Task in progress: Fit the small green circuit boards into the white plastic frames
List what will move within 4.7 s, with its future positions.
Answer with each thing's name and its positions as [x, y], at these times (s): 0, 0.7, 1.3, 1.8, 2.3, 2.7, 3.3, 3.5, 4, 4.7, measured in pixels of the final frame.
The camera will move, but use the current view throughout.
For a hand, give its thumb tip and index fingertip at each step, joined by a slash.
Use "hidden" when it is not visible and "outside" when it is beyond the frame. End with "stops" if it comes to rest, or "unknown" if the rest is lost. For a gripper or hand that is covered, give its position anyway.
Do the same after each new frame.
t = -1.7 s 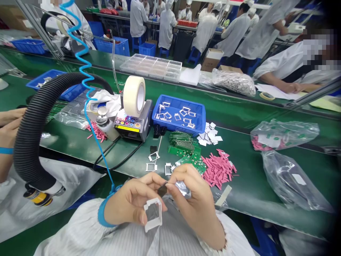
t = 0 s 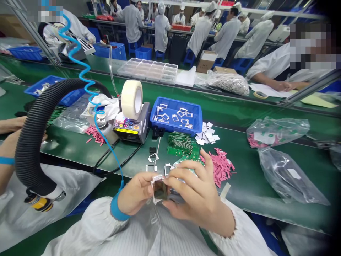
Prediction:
white plastic frame: [159, 189] [165, 189] [173, 183] [177, 187] [176, 193] [170, 189] [159, 178] [158, 177] [153, 189] [147, 195]
small dark LCD glass panel: [160, 190] [166, 190] [172, 188] [177, 187] [177, 193] [170, 190] [159, 178] [158, 178] [153, 189] [147, 195]
white square backing sheet: hidden hidden hidden hidden hidden hidden [210, 139] [204, 142] [164, 170] [151, 174]
left hand: [154, 188]/[169, 186] [160, 189]/[173, 186] [171, 181]/[181, 179] [172, 184]/[184, 183] [168, 192]/[184, 188] [163, 188]/[181, 180] [152, 171]/[164, 168] [150, 174]/[160, 168] [145, 191]/[159, 180] [142, 197]/[154, 187]
right hand: [163, 198]/[164, 185] [169, 202]/[169, 182] [173, 194]/[172, 180] [187, 202]/[181, 180] [187, 207]/[183, 183] [178, 202]/[172, 179] [211, 140]/[208, 137] [204, 143]/[202, 142] [162, 171]/[163, 155] [155, 174]/[149, 175]

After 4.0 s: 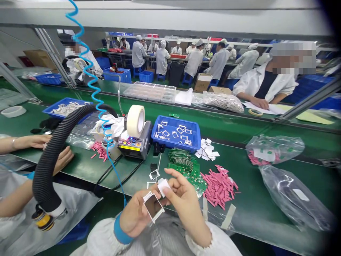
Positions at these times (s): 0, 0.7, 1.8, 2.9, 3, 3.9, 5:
white plastic frame: [153, 206] [148, 213] [154, 205] [158, 194] [157, 193] [130, 193] [76, 218]
small dark LCD glass panel: [153, 206] [148, 213] [154, 205] hidden hidden hidden [76, 218]
white square backing sheet: [164, 187] [152, 192] [166, 190] [158, 193] [157, 193] [130, 192] hidden
left hand: [146, 207]/[159, 197] [143, 214]/[154, 205] [148, 205]/[162, 197] [153, 187]/[161, 186] [151, 187]/[160, 186] [124, 191]/[136, 185] [78, 220]/[80, 206]
right hand: [161, 188]/[163, 172] [155, 192]/[150, 192] [172, 186]/[168, 188] [214, 179]/[212, 179] [214, 177]/[212, 178] [134, 203]/[132, 201] [136, 157]/[134, 161]

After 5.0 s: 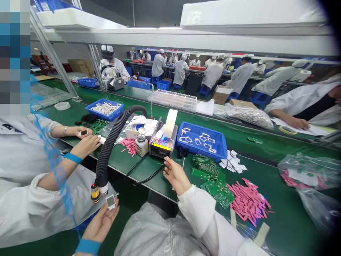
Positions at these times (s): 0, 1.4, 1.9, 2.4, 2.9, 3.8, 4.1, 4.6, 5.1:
white plastic frame: [111, 202] [135, 218] [136, 213] [141, 212] [152, 207] [143, 205] [149, 208] [142, 211] [141, 211]
small dark LCD glass panel: [111, 202] [135, 218] [136, 213] [141, 212] [152, 207] [143, 205] [149, 208] [142, 211] [141, 211]
small piece of tape: hidden hidden hidden [165, 153] [207, 213] [190, 198] [212, 215] hidden hidden
left hand: [112, 204]/[113, 192] [135, 220]/[136, 205] [135, 214]/[134, 202] [142, 213]/[141, 201] [151, 209]/[152, 198] [141, 207]/[142, 196] [148, 209]/[148, 198] [142, 212]/[142, 202] [142, 212]/[143, 203]
right hand: [168, 156]/[165, 159] [166, 152]/[163, 153] [205, 201]/[207, 202] [165, 154]/[163, 158] [213, 214]/[214, 217] [191, 199]/[194, 206] [216, 216]/[222, 225] [166, 162]/[162, 163] [167, 151]/[166, 145]

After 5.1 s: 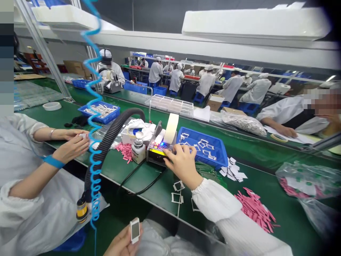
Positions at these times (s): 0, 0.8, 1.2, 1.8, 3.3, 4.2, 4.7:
white plastic frame: [135, 230] [135, 229] [134, 228] [134, 230] [135, 231] [154, 231] [155, 228]
small dark LCD glass panel: [135, 230] [135, 229] [134, 228] [134, 230] [135, 231] [154, 231] [155, 228]
left hand: [136, 230]/[137, 219] [133, 229]/[133, 217] [134, 229]/[134, 217] [133, 233]/[132, 217] [136, 236]/[135, 218] [151, 231]/[150, 217] [150, 229]/[153, 215]
right hand: [166, 158]/[165, 150] [163, 161]/[161, 162] [167, 163]/[165, 163] [164, 177]/[159, 176] [164, 174]/[162, 180] outside [246, 243]/[234, 236]

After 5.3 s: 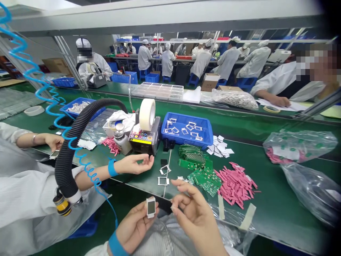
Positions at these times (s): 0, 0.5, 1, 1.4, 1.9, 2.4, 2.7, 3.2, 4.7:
white plastic frame: [151, 207] [154, 210] [154, 211] [154, 207] [155, 211] [92, 204] [98, 208] [155, 213] [156, 209]
small dark LCD glass panel: [151, 207] [154, 210] [154, 211] [154, 206] [155, 211] [92, 204] [98, 207] [155, 213] [156, 208]
left hand: [148, 207]/[147, 196] [151, 209]/[151, 196] [153, 209]/[157, 205] [151, 203]/[155, 199] [154, 205]/[161, 211] [83, 207]/[88, 198] [98, 212]/[103, 202] [155, 210]/[160, 208] [154, 206]/[157, 204]
right hand: [173, 206]/[177, 192] [168, 212]/[174, 210] [162, 217]/[159, 218] [152, 223]/[155, 194] [150, 222]/[153, 202] [151, 210]/[145, 206] [146, 224]/[138, 220] [169, 218]/[165, 208] [165, 212]/[160, 211]

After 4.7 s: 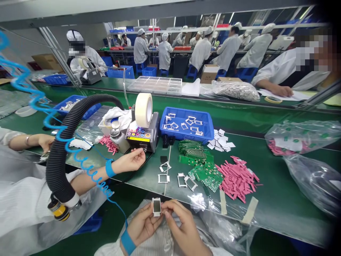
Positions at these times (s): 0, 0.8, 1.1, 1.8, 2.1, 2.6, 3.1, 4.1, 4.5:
white plastic frame: [157, 207] [150, 205] [136, 196] [138, 173] [157, 181] [164, 182] [168, 184] [176, 188] [169, 181]
small dark LCD glass panel: [157, 206] [150, 205] [137, 195] [138, 173] [158, 182] [164, 183] hidden hidden hidden
white square backing sheet: hidden hidden hidden hidden hidden hidden hidden [176, 188] [169, 181]
pink rubber connector strip: hidden hidden hidden hidden hidden hidden hidden [179, 196] [171, 190]
left hand: [155, 204]/[158, 202] [148, 203]/[150, 201] [134, 196]/[136, 191] [135, 172]/[137, 166] [153, 180]/[159, 171] [161, 182]/[164, 171] [164, 187]/[166, 181] [173, 181]/[179, 173] [165, 175]/[171, 173]
right hand: [166, 211]/[160, 210] [153, 159]/[153, 155] [148, 148]/[149, 151] [143, 183]/[146, 189] [164, 186]/[164, 195] [174, 177]/[172, 184] [159, 211]/[161, 180] [227, 145]/[228, 144] [226, 150]/[229, 149]

